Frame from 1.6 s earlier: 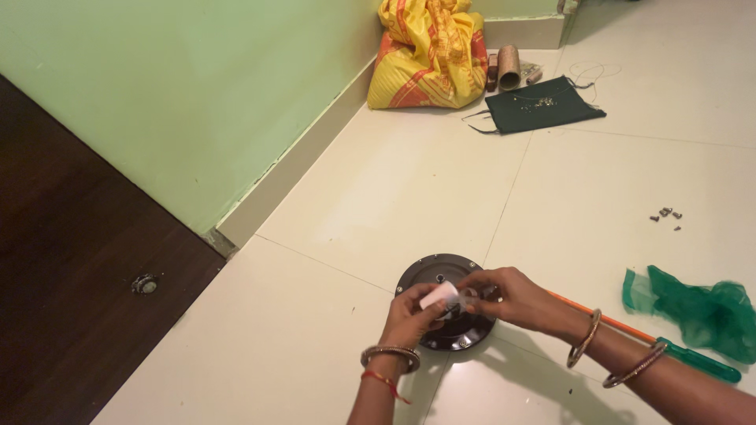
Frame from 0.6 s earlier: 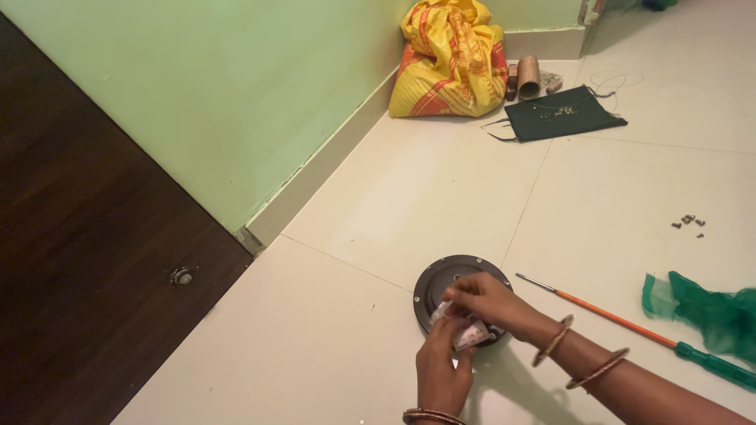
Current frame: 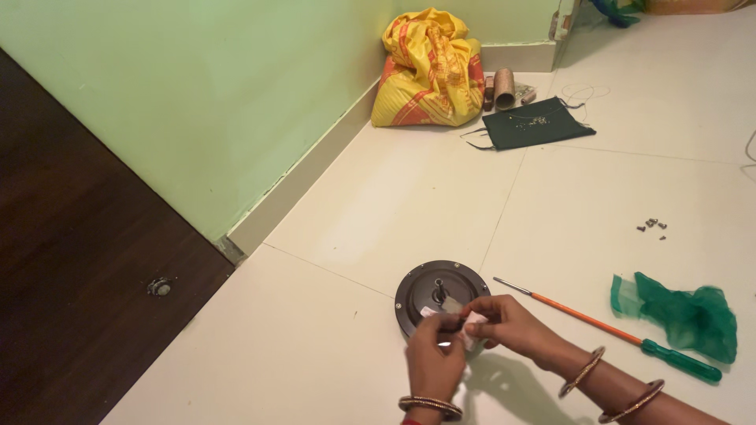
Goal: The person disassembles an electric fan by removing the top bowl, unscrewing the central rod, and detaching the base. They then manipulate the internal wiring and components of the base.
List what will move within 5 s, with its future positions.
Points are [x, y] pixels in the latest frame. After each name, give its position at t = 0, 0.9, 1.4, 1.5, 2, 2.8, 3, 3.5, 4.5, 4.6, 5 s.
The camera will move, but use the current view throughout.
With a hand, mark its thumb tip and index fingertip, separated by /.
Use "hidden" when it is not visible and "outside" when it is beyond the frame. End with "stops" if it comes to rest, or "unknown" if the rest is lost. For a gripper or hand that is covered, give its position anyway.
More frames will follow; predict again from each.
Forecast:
orange screwdriver with green handle: [606, 327] [606, 327] [606, 327] [606, 327] [606, 327] [600, 329] [602, 331] [583, 327] [580, 314] stops
white cylindrical capacitor: [471, 328] [481, 316] [479, 310] [482, 306] [503, 314] [467, 364] stops
white plastic wire connector: [448, 307] [441, 329] [445, 328] [445, 328] [449, 328] [439, 326] stops
left hand: [462, 330]/[454, 318] [437, 341]/[432, 334] [464, 332]/[468, 312] [455, 330]/[457, 323] [450, 338]/[443, 330] [435, 328]/[432, 326] [431, 332]/[428, 329] stops
right hand: [467, 328]/[460, 319] [485, 307]/[475, 305] [486, 296]/[476, 300] [490, 293]/[479, 296] [516, 308]/[503, 304] [560, 327]/[552, 306] [580, 328]/[575, 316] [554, 324]/[545, 317] [541, 321]/[532, 314] [541, 319]/[532, 315] [526, 322]/[533, 313]

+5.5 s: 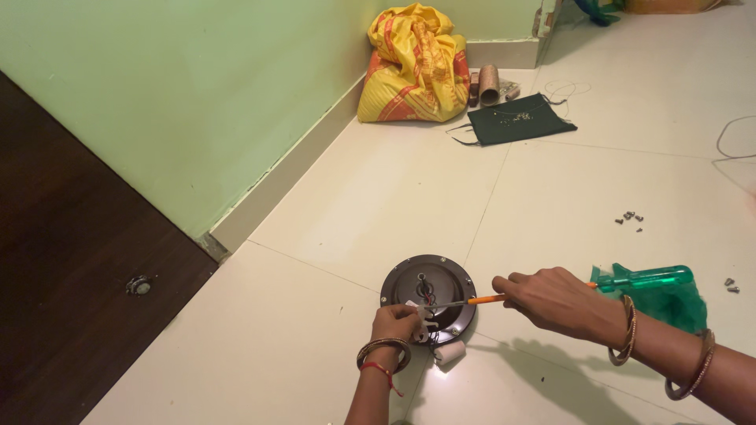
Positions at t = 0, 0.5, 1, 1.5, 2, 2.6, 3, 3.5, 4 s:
orange screwdriver with green handle: [559, 290] [565, 289] [564, 290] [567, 298] [572, 300] [576, 305] [564, 298] [568, 297] [572, 298]
right hand: [509, 305]/[509, 295] [516, 300]/[507, 294] [521, 300]/[503, 293] [523, 306]/[517, 304] [519, 308]/[513, 304] [516, 303]/[514, 306] [515, 306]/[508, 301] [525, 303]/[520, 303] [529, 307]/[499, 296]

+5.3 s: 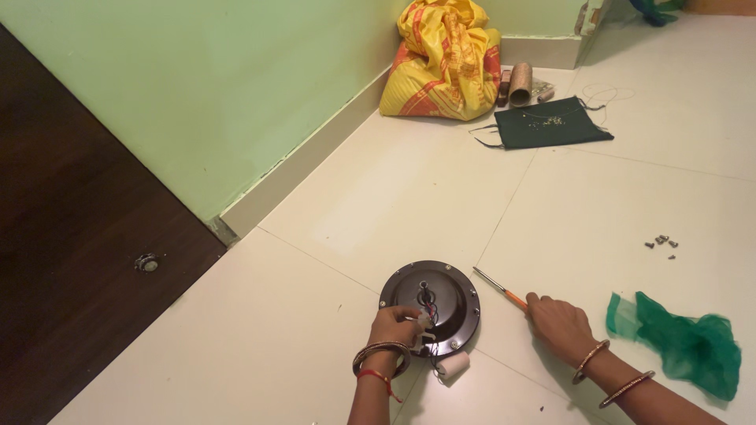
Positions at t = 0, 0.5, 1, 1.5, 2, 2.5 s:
left hand: [419, 328]/[419, 319] [425, 317]/[424, 317] [425, 315]/[425, 313] [429, 314]/[431, 315] [428, 311]/[428, 309] [433, 308]/[431, 307]
right hand: [528, 315]/[539, 313] [456, 330]/[452, 311] [436, 322]/[431, 317] [435, 313]/[436, 310] [437, 312]/[438, 313] [440, 312]/[443, 312]

